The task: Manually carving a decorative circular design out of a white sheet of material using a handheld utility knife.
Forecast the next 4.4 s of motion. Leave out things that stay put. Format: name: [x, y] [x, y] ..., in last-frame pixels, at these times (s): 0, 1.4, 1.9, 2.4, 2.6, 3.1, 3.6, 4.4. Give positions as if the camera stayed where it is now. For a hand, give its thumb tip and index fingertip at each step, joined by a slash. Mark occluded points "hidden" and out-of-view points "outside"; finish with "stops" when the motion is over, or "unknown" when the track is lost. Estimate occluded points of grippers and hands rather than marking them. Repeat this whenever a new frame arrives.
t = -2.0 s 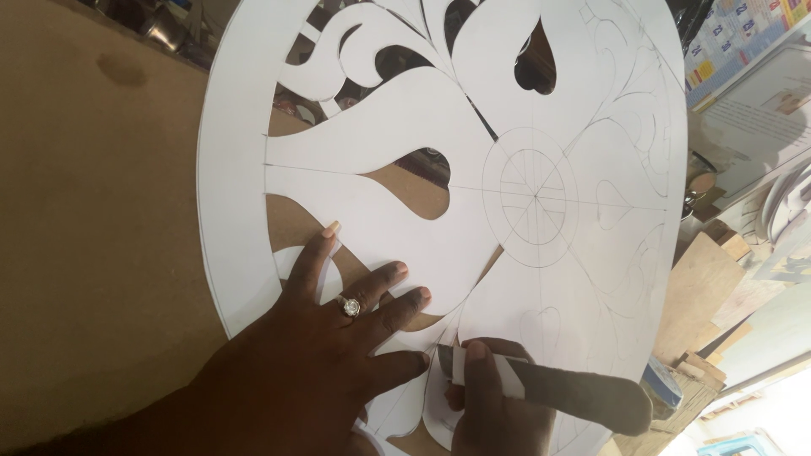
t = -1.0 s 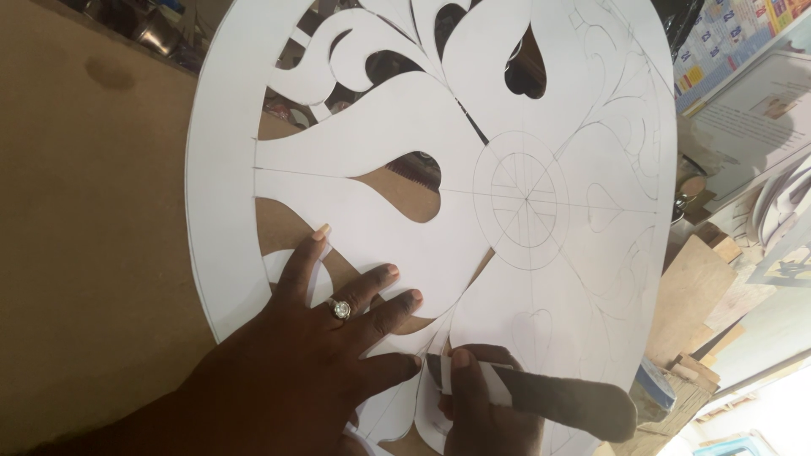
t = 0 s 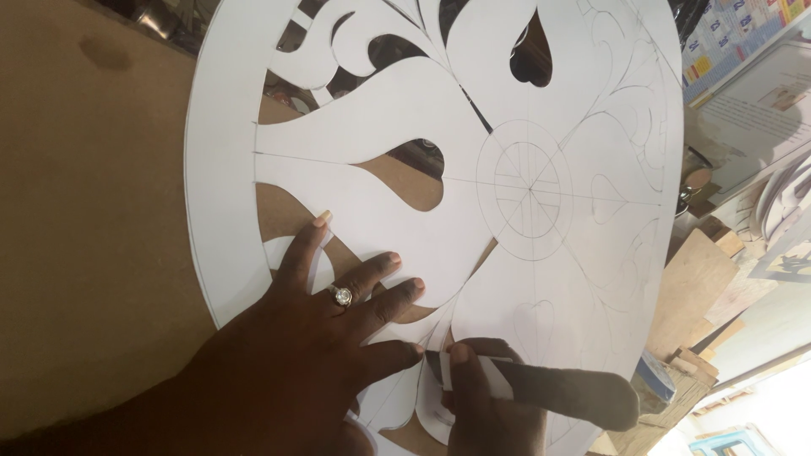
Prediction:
utility knife with dark handle: [532, 384] [521, 399] [517, 413] [542, 380] [542, 381] [536, 359] [534, 366] [528, 389]
left hand: [379, 433]/[407, 353] outside/[398, 357] outside/[396, 358] [379, 445]/[397, 370] [383, 441]/[396, 372] [384, 425]/[388, 368] [381, 421]/[382, 370] [384, 420]/[395, 356]
right hand: [461, 340]/[454, 357] [442, 366]/[443, 380] [439, 386]/[438, 393] [470, 338]/[462, 349] [472, 337]/[464, 348] [462, 326]/[456, 340] [458, 333]/[455, 348] [447, 351]/[449, 369]

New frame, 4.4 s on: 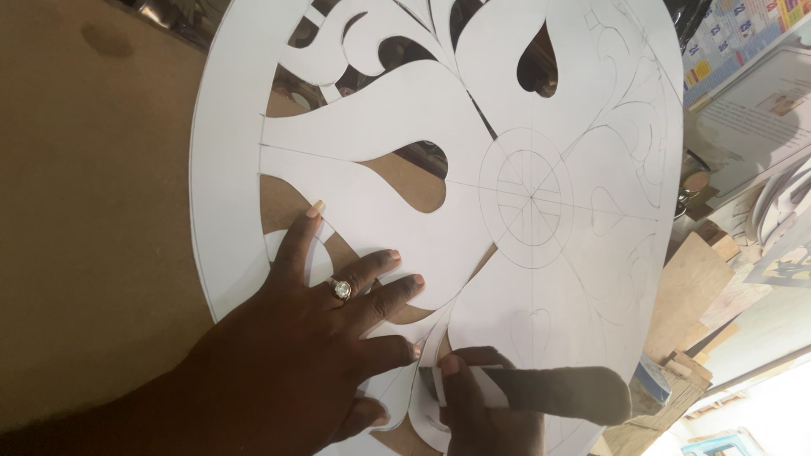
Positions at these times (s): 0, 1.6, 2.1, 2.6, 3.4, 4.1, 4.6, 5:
white circular cut-out sheet: [531, 196] [529, 191] [530, 192] [525, 193] [544, 192] [550, 188] stops
utility knife with dark handle: [527, 389] hidden hidden [456, 428] [447, 427] [444, 425] [441, 422] [441, 419]
left hand: [385, 416]/[397, 352] [411, 417]/[426, 369] [409, 398]/[405, 368] [420, 375]/[425, 381] [399, 372]/[399, 358] [424, 364]/[428, 323] [417, 331]/[430, 317] [412, 346]/[428, 317]

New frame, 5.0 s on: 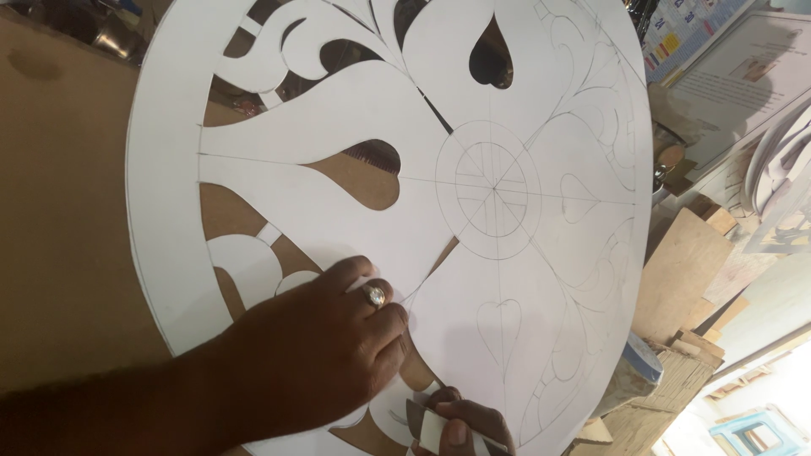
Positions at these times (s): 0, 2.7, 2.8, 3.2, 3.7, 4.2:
white circular cut-out sheet: [493, 189] [511, 339] [505, 340] [500, 350] [487, 349] [483, 349]
utility knife with dark handle: [433, 431] hidden hidden hidden [449, 325] [449, 325]
left hand: [376, 365]/[389, 332] [291, 408]/[301, 293] [286, 409]/[298, 294] [286, 402]/[287, 315] stops

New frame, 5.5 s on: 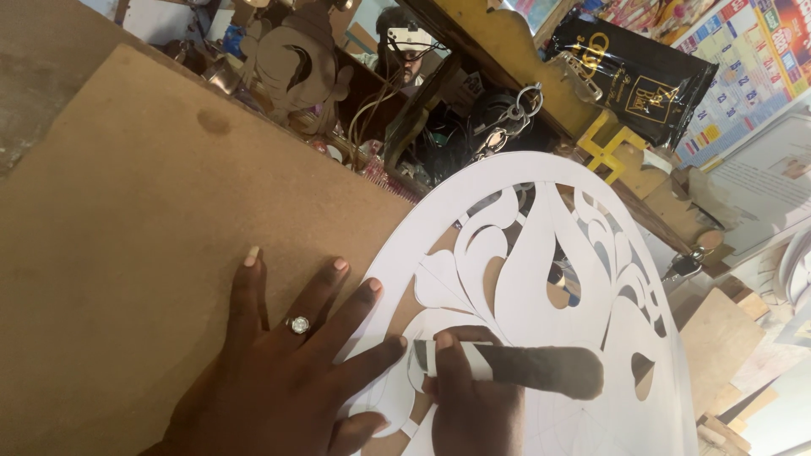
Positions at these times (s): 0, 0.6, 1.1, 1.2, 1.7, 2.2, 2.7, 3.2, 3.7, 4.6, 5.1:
utility knife with dark handle: [509, 365] [507, 371] [507, 382] [507, 386] [524, 394] [519, 366] [516, 355] [504, 324] [521, 387] [521, 365] [515, 362]
right hand: [447, 332]/[441, 343] [439, 346]/[435, 355] [433, 356]/[436, 363] [433, 362]/[436, 367] [443, 371]/[440, 373] [455, 337]/[450, 339] [452, 323]/[447, 336] [443, 324]/[447, 319] [458, 348]/[454, 355] [461, 332]/[451, 342] [451, 329]/[444, 345]

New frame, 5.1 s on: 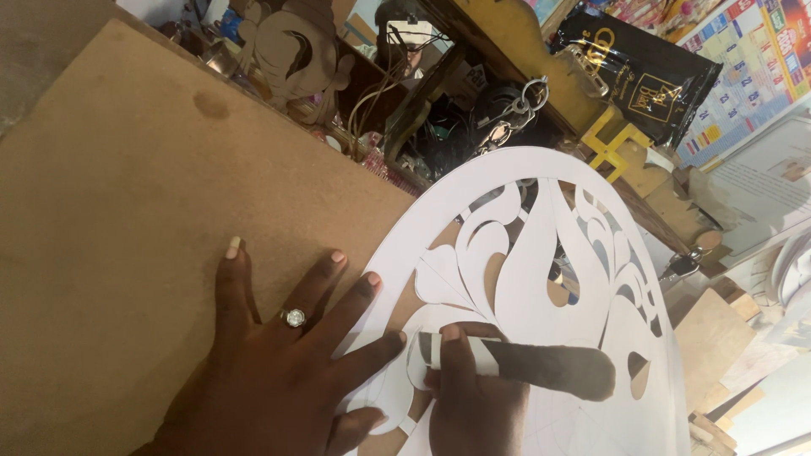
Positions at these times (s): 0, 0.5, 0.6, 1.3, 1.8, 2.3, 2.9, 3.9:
utility knife with dark handle: [517, 361] [515, 365] [514, 366] [511, 379] [510, 385] [514, 398] [512, 415] [504, 420]
right hand: [453, 325]/[445, 341] [447, 335]/[444, 346] [445, 336]/[443, 346] [440, 346]/[440, 353] [436, 364]/[437, 375] [440, 373]/[440, 376] [452, 371]/[456, 372] [446, 377]/[444, 374]

